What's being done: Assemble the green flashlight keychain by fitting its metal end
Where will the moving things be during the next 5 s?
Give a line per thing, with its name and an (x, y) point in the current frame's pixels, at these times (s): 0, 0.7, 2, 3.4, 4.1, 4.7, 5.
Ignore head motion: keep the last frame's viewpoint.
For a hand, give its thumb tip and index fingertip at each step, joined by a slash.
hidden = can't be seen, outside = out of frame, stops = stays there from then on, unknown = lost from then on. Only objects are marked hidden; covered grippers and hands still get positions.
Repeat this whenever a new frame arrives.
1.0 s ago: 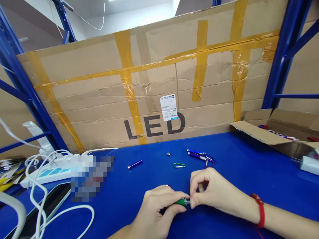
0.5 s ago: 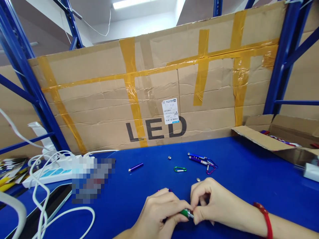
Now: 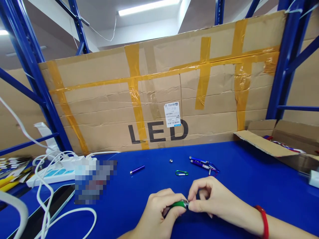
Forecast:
green flashlight body: (178, 204) (178, 203) (180, 205) (187, 216) (176, 203) (174, 201) (174, 201)
silver metal end cap: (186, 204) (187, 203) (189, 205) (192, 214) (188, 205) (185, 199) (186, 199)
left hand: (184, 205)/(189, 213) (184, 204)/(189, 211) (185, 206)/(188, 223) (187, 215)/(201, 211) (182, 203)/(193, 207) (181, 201)/(189, 198) (181, 202)/(189, 198)
right hand: (184, 211)/(189, 205) (187, 210)/(188, 205) (187, 211)/(192, 210) (189, 219)/outside (184, 201)/(187, 227) (183, 203)/(185, 199) (184, 205)/(186, 200)

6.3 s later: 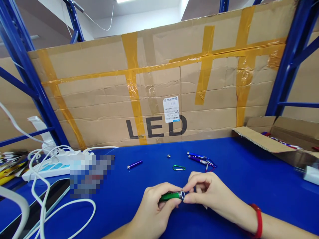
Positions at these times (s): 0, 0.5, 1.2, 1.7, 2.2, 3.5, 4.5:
silver metal end cap: (182, 195) (187, 201) hidden hidden (186, 183) (186, 188) (186, 186)
left hand: (178, 197)/(186, 198) (181, 203)/(179, 210) (184, 201)/(178, 204) (182, 200)/(178, 201) (182, 202)/(180, 200) stops
right hand: (181, 200)/(184, 195) (178, 211)/(186, 218) (177, 195)/(185, 215) (180, 186)/(187, 207) (181, 182)/(175, 188) (181, 188)/(173, 187) (180, 187)/(173, 185)

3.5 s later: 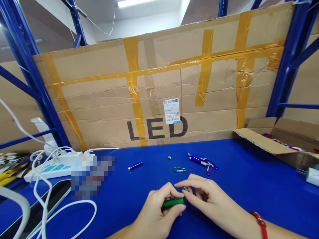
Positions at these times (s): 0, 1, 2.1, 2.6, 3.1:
right hand: (181, 190)/(174, 188) (181, 188)/(174, 186) (182, 190)/(179, 195) stops

